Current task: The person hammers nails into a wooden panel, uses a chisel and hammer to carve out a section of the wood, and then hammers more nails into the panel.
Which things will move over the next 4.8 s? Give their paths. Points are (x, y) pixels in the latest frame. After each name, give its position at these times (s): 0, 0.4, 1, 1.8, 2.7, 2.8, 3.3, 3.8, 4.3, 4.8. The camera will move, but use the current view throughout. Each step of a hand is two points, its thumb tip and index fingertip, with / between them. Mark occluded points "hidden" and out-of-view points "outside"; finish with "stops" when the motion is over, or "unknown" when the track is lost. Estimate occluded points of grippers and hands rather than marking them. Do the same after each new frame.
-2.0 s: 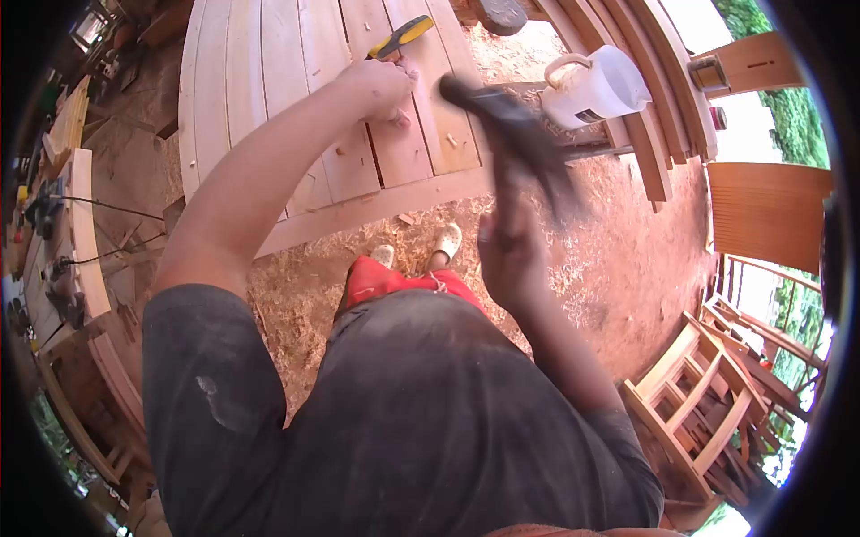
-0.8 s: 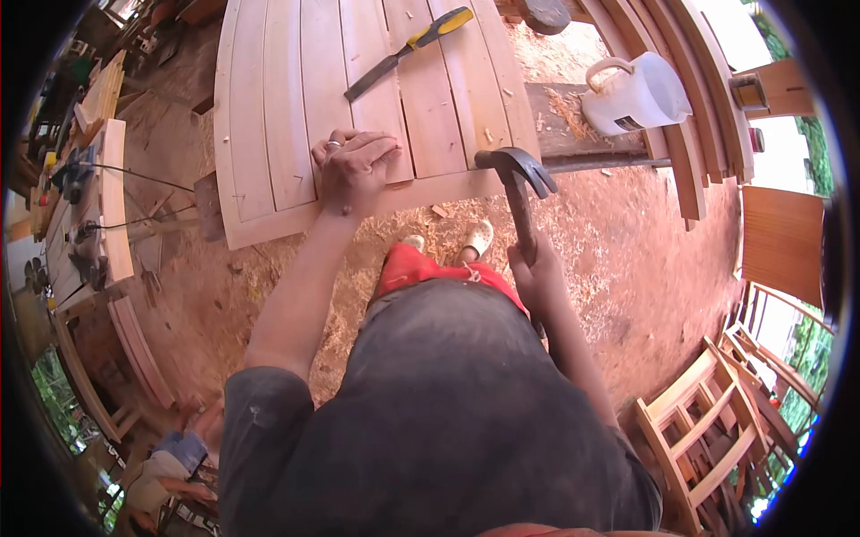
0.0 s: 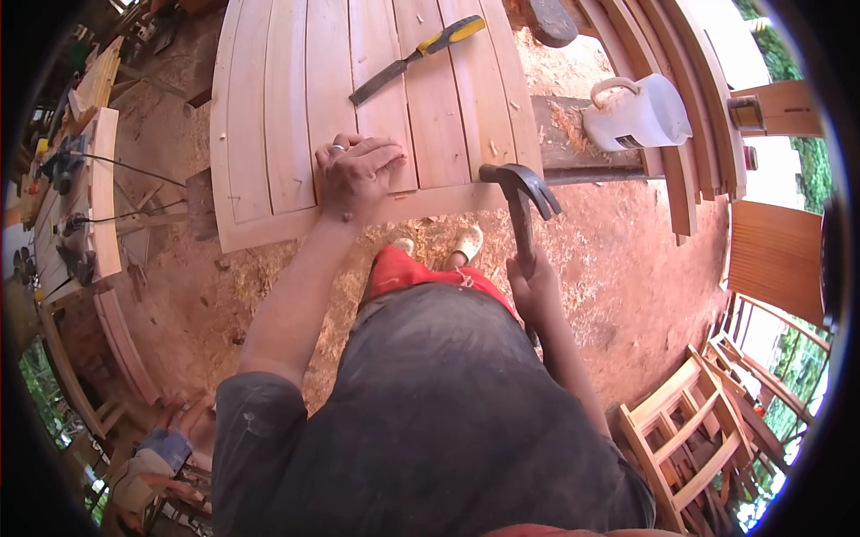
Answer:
claw hammer with wooden handle: (520, 219) (511, 221) (450, 232) (448, 233) (457, 199) (473, 192) (673, 312) (642, 374) (561, 231) (506, 182)
left hand: (399, 161)/(398, 154) (398, 159)/(398, 152) (397, 165)/(398, 157) (387, 118)/(381, 46) stops
right hand: (511, 262)/(519, 264) (501, 270)/(512, 273) (467, 272)/(482, 269) (466, 275)/(479, 274) (452, 269)/(468, 258) (449, 260)/(469, 251) (517, 286)/(498, 288) (499, 294)/(485, 282) (454, 245)/(469, 234) (497, 232)/(506, 237)

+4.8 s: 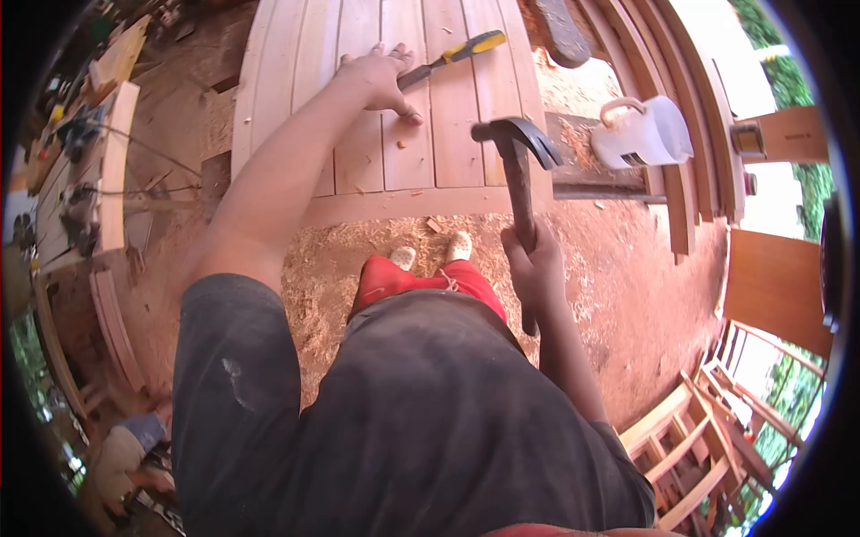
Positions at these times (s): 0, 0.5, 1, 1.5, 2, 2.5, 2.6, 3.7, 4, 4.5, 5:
claw hammer with wooden handle: (519, 185) (526, 177) (514, 191) (508, 195) (506, 192) (505, 190) (505, 192) (508, 189) (506, 190) (481, 179) (464, 77)
left hand: (409, 123)/(409, 53) (236, 133)/(237, 128) (240, 182)/(239, 174) (353, 220)/(351, 211) (369, 176)/(359, 160) (372, 162)/(364, 156) (371, 162)/(362, 156) (371, 162)/(364, 155) (371, 162)/(364, 156) (372, 185)/(318, 136) (371, 184)/(314, 136)
right hand: (508, 232)/(516, 238) (530, 218)/(533, 218) (494, 222)/(504, 226) (486, 220)/(496, 224) (489, 222)/(499, 223) (490, 222)/(498, 224) (489, 223)/(499, 224) (491, 223)/(496, 221) (488, 222)/(498, 222) (462, 233)/(475, 241) (410, 200)/(427, 207)

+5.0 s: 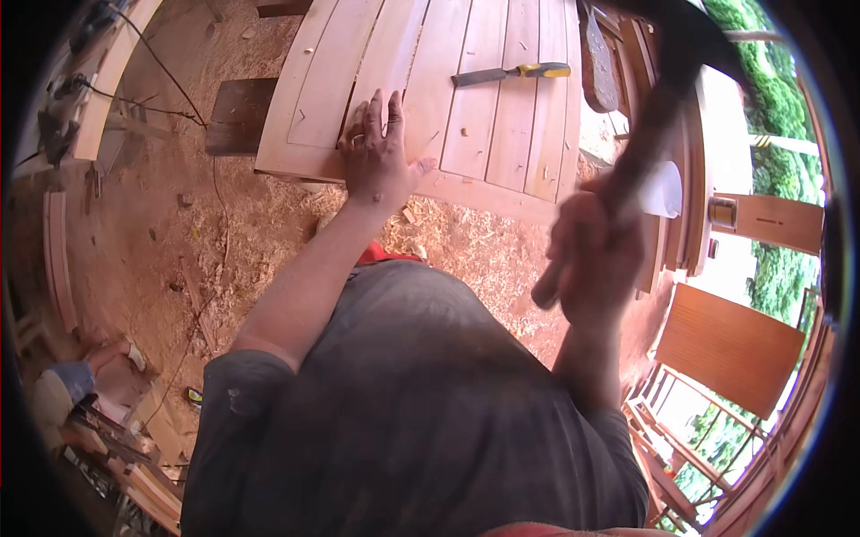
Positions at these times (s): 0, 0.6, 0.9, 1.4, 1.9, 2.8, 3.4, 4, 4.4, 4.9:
claw hammer with wooden handle: (648, 134) (645, 208) (584, 138) (512, 166) (509, 172) (523, 190) (528, 198) stops
left hand: (429, 160)/(395, 93) (428, 157)/(389, 91) (430, 159)/(391, 89) (426, 162)/(387, 92) (422, 156)/(381, 93) (382, 132)/(381, 125) (385, 128)/(384, 123) (301, 119)/(290, 98) (303, 116)/(298, 114) (303, 115)/(298, 113)
right hand: (573, 195)/(567, 203) (522, 217)/(529, 221) (527, 193)/(533, 201) (488, 213)/(497, 217) (497, 224)/(504, 229) (501, 215)/(500, 225) (499, 213)/(503, 231) stops

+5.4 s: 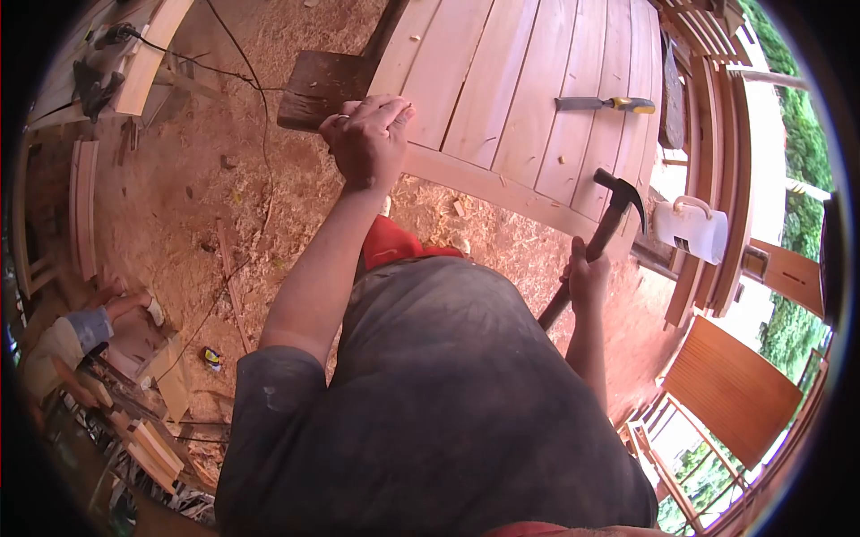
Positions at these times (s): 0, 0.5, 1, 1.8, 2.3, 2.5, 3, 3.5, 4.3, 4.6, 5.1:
claw hammer with wooden handle: (606, 228) (606, 227) (606, 228) (607, 226) (607, 224) (605, 228) (584, 221) (542, 206) (536, 200) (535, 203) (621, 181)
left hand: (408, 110)/(404, 107) (408, 109)/(406, 109) (409, 111)/(405, 108) (402, 136)/(389, 130) (403, 135)/(392, 129) (400, 135)/(390, 131) (403, 134)/(389, 131) (402, 135)/(388, 131) (439, 155)/(388, 134) stops
right hand: (575, 237)/(573, 258) (575, 238)/(573, 259) (576, 237)/(573, 259) (575, 238)/(574, 257) (575, 238)/(574, 258) (576, 238)/(574, 257) (563, 243)/(563, 254) (545, 241)/(558, 224) (545, 239)/(556, 218) (544, 241)/(556, 221) (586, 233)/(595, 225)

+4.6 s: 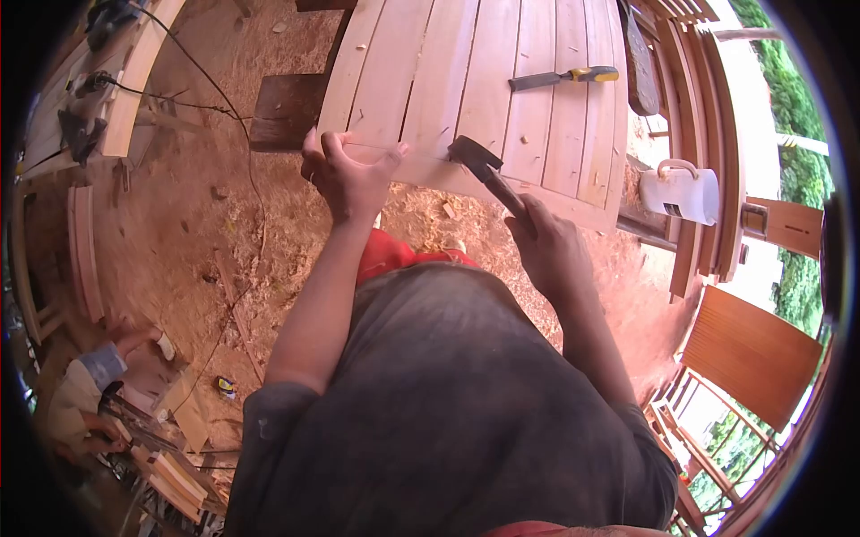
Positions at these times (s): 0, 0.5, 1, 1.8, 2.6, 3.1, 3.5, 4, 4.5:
claw hammer with wooden handle: (497, 185) (575, 144) (707, 256) (653, 219) (484, 144) (412, 112) (444, 95) (554, 94) (491, 108)
left hand: (400, 150)/(344, 138) (399, 149)/(343, 138) (398, 147)/(341, 135) (397, 147)/(341, 138) (391, 144)/(344, 141) (393, 149)/(348, 144) (388, 142)/(343, 140) (387, 143)/(342, 139) (373, 137)/(310, 128)
right hand: (512, 222)/(522, 200) (545, 204)/(556, 194) (629, 234)/(621, 218) (559, 205)/(566, 198) (472, 194)/(486, 190) (431, 159)/(450, 151) (436, 154)/(455, 147) (467, 156)/(484, 147) (447, 154)/(460, 149)

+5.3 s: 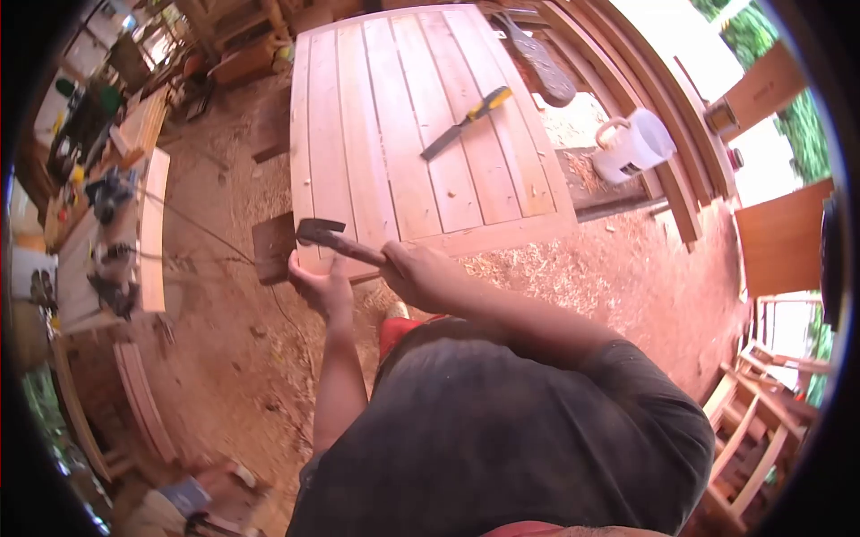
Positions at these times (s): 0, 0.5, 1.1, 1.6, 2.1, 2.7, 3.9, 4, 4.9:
claw hammer with wooden handle: (356, 250) (448, 252) (408, 247) (375, 239) (360, 249) (387, 236) (553, 183) stops
white plastic jug: (632, 146) (632, 146) (632, 146) (632, 146) (632, 146) (632, 146) (632, 146) (629, 150) (635, 177)
left hand: (338, 253)/(292, 252) (311, 243)/(304, 244) (315, 191)/(310, 202) (321, 191)/(303, 196) (320, 190)/(313, 199) (322, 190)/(298, 173) (330, 133)/(299, 134) (328, 131)/(301, 131) (321, 131)/(299, 128)
right hand: (384, 269)/(393, 261) (480, 286)/(478, 271) (423, 295)/(436, 290) (386, 278)/(394, 277) (374, 282)/(387, 277) (402, 285)/(417, 282) (619, 144)/(623, 138) (655, 115)/(654, 114) (616, 151)/(611, 154)

